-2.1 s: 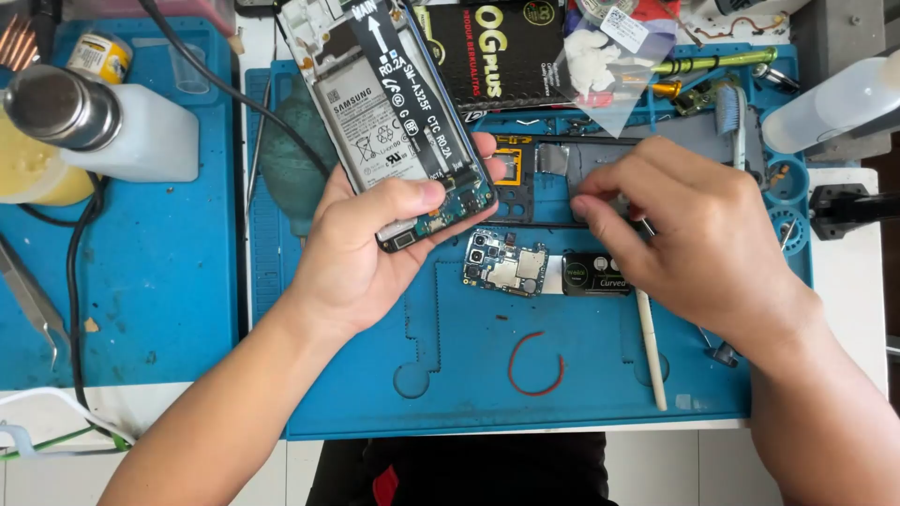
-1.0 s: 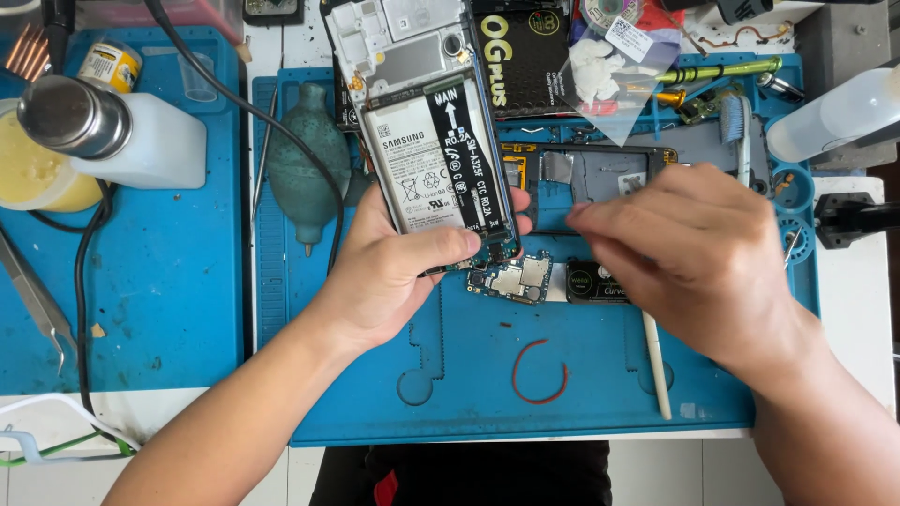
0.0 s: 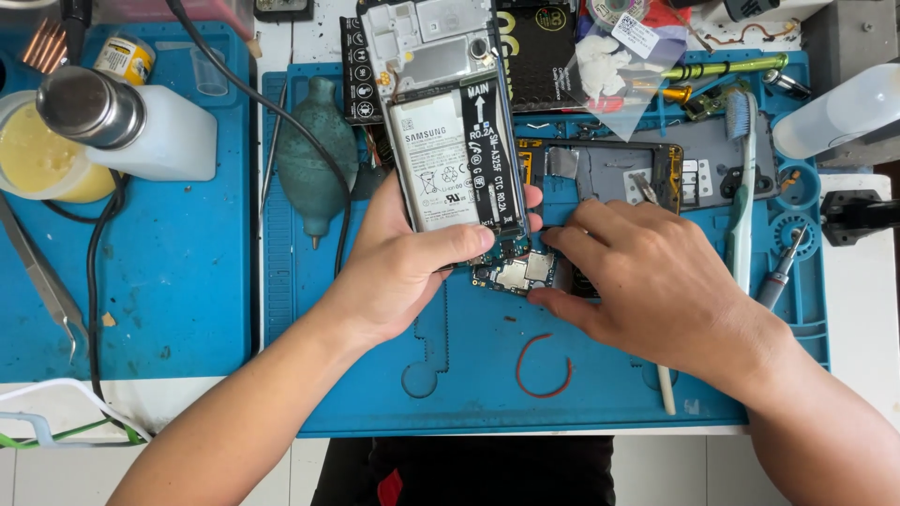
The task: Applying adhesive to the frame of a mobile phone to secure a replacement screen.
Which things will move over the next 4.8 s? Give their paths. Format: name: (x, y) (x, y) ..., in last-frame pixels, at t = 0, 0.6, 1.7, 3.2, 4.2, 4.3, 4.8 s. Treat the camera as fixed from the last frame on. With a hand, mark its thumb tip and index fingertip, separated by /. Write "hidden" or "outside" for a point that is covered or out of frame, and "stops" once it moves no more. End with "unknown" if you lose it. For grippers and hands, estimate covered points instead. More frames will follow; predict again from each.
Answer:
opened Samsung phone with replacement screen: (444, 129) (417, 129) (496, 158) (402, 120) (438, 135) stops
phone motherboard with cameras: (515, 271) (599, 189) (638, 162) (603, 141) stops
straight metal tweezers: hidden (687, 285) (687, 285) (676, 160) (626, 146) (621, 147) (618, 148)
left hand: (493, 235)/(506, 154) (462, 225)/(496, 155) (520, 274)/(536, 200) (480, 211)/(472, 131) (488, 222)/(495, 149) (489, 221)/(496, 149) (489, 224)/(500, 155)
right hand: (532, 299)/(550, 237) (630, 194)/(632, 159) (680, 163)/(698, 165) (673, 176)/(657, 145) (615, 156)/(626, 125) (610, 158)/(622, 128) (608, 159)/(618, 125)

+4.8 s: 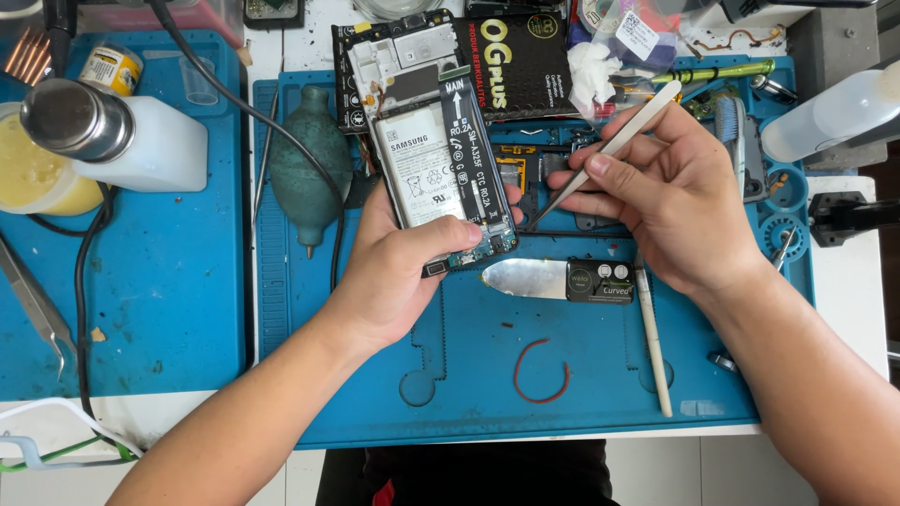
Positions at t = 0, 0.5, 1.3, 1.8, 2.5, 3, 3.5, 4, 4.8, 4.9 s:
opened Samsung phone with replacement screen: (427, 143) (429, 142) (430, 142) (431, 145) (469, 164) (476, 164) (477, 163) (479, 164) (490, 166) (488, 166)
straight metal tweezers: (605, 153) (599, 157) (599, 162) (614, 170) (613, 172) (617, 173) (634, 178) (648, 183) (619, 230) (618, 232)
left hand: (479, 230)/(489, 161) (479, 230)/(491, 162) (479, 230)/(489, 161) (479, 231)/(491, 163) (495, 271)/(528, 212) (499, 273)/(529, 218) (496, 271)/(529, 216) (497, 270)/(529, 211) (520, 285)/(528, 185) (517, 286)/(529, 189)
right hand: (595, 163)/(605, 130) (590, 164)/(600, 138) (592, 164)/(592, 138) (614, 159)/(587, 129) (603, 175)/(611, 152) (594, 184)/(616, 164) (590, 186)/(644, 164) (595, 178)/(675, 158) (576, 263)/(625, 271) (566, 280)/(603, 276)

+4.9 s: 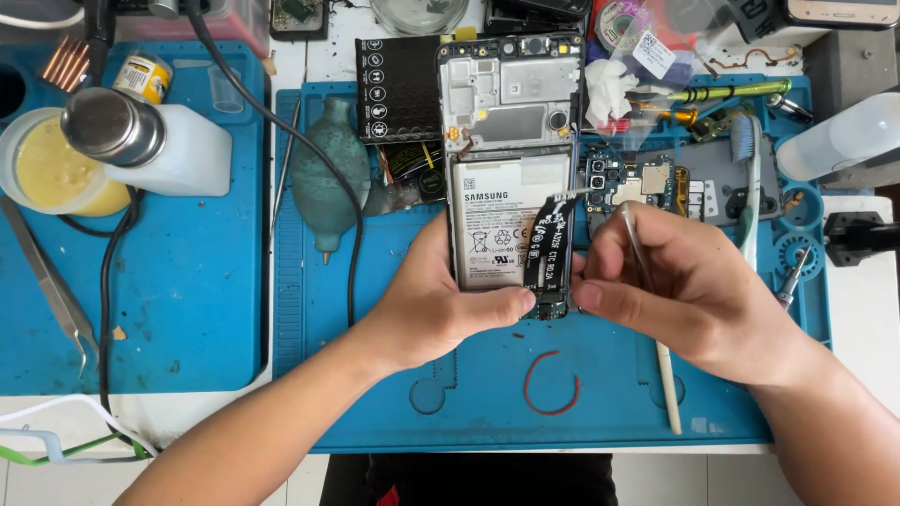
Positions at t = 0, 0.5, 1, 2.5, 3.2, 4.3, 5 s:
opened Samsung phone with replacement screen: (509, 180) (503, 181) (503, 184) (581, 288) (549, 310) (527, 290) (537, 220)
straight metal tweezers: (637, 249) (622, 261) (630, 265) hidden (706, 237) (667, 230) (624, 244)
left hand: (535, 299)/(547, 203) (529, 297)/(529, 218) (514, 295)/(519, 212) (577, 342)/(578, 285) (560, 352)/(586, 299) (540, 323)/(559, 258) (482, 236)/(523, 207)
right hand: (582, 294)/(620, 292) (567, 293)/(582, 292) (572, 282)/(587, 281) (576, 332)/(614, 308) (638, 252)/(655, 273) (616, 234)/(613, 249) (614, 268)/(588, 290)

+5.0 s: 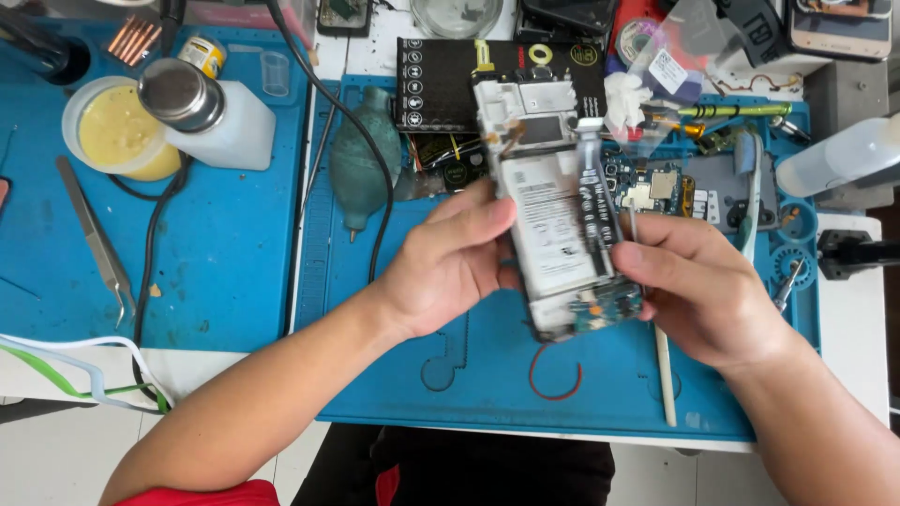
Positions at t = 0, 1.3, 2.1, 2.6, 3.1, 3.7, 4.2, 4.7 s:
opened Samsung phone with replacement screen: (557, 205) (557, 226) (585, 245) (575, 278) (573, 285) (585, 268) (627, 207) (612, 216)
straight metal tweezers: (634, 232) (635, 330) (688, 268) (658, 264) (646, 270) (652, 242) (688, 247) (680, 260)
left hand: (509, 212)/(544, 194) (586, 301)/(569, 201) (501, 263)/(508, 249) (550, 285)/(526, 253) (556, 289)/(528, 251) (516, 197)/(508, 207) (576, 312)/(579, 265) (566, 294)/(570, 269)
right hand: (624, 252)/(598, 275) (576, 313)/(600, 262) (608, 280)/(608, 262) (608, 275)/(567, 248) (602, 281)/(550, 261) (612, 258)/(570, 253) (658, 219)/(652, 217) (648, 225)/(632, 221)

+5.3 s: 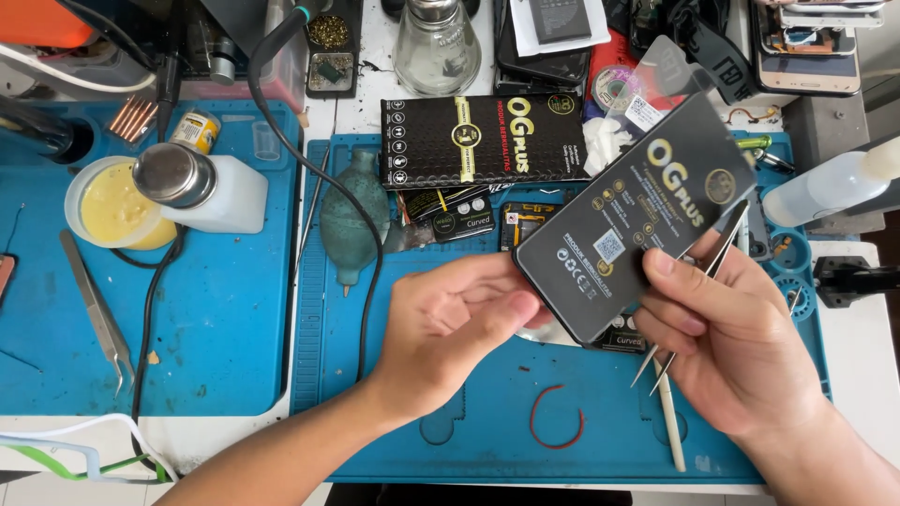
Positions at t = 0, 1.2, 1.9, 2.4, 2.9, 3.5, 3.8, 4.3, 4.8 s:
opened Samsung phone with replacement screen: (636, 218) (639, 207) (612, 213) (618, 213) (650, 237) (620, 271) (599, 271) (580, 245) (591, 231)
straight metal tweezers: (695, 292) (835, 223) (848, 244) (853, 241) (799, 215) (727, 237) (715, 241) (705, 252) (720, 255)
left hand: (527, 306)/(543, 274) (507, 268)/(492, 298) (484, 241)/(475, 278) (488, 248)/(482, 284) (548, 327)/(557, 313) (559, 370)/(566, 335) (547, 355)/(539, 333) (483, 260)/(510, 267) (472, 240)/(504, 244)
right hand: (654, 262)/(674, 262) (797, 187)/(805, 165) (772, 216)/(771, 196) (768, 205)/(776, 193) (753, 179)/(751, 174) (689, 198)/(688, 216) (680, 203)/(678, 211) (670, 208)/(697, 228) (690, 201)/(713, 219)

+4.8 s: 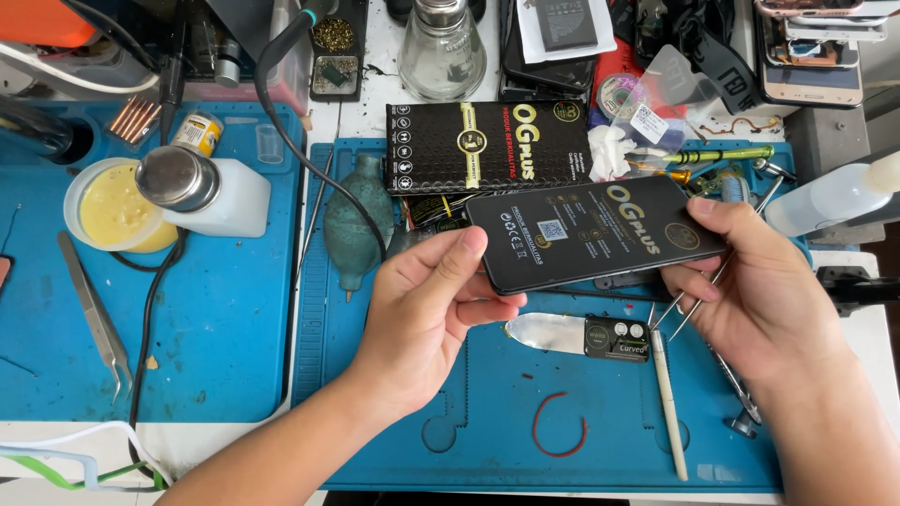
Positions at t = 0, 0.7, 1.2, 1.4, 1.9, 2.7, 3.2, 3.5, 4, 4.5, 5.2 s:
opened Samsung phone with replacement screen: (595, 233) (603, 234) (594, 228) (586, 218) (565, 235) (589, 239) (609, 375) (603, 350) (546, 294) (563, 285) (479, 256)
straight metal tweezers: (723, 259) (733, 262) (751, 255) (762, 246) (782, 253) (806, 238) (732, 271) (688, 278) (645, 328) (669, 271) (609, 397)
left hand: (477, 242)/(509, 246) (476, 239)/(500, 243) (474, 235)/(490, 243) (509, 256)/(504, 203) (500, 265)/(467, 230) (525, 298)/(494, 246) (600, 449)/(547, 403) (610, 437)/(546, 404) (584, 357)/(512, 342) (540, 323)/(532, 254) (539, 311)/(566, 287)
right hand: (693, 205)/(715, 223) (707, 207)/(723, 222) (705, 216)/(728, 239) (704, 216)/(718, 206) (684, 241)/(705, 213) (723, 226)/(721, 197) (675, 301)/(658, 283) (649, 303)/(628, 215) (603, 348)/(582, 278) (625, 283)/(619, 255) (573, 331)/(570, 325)

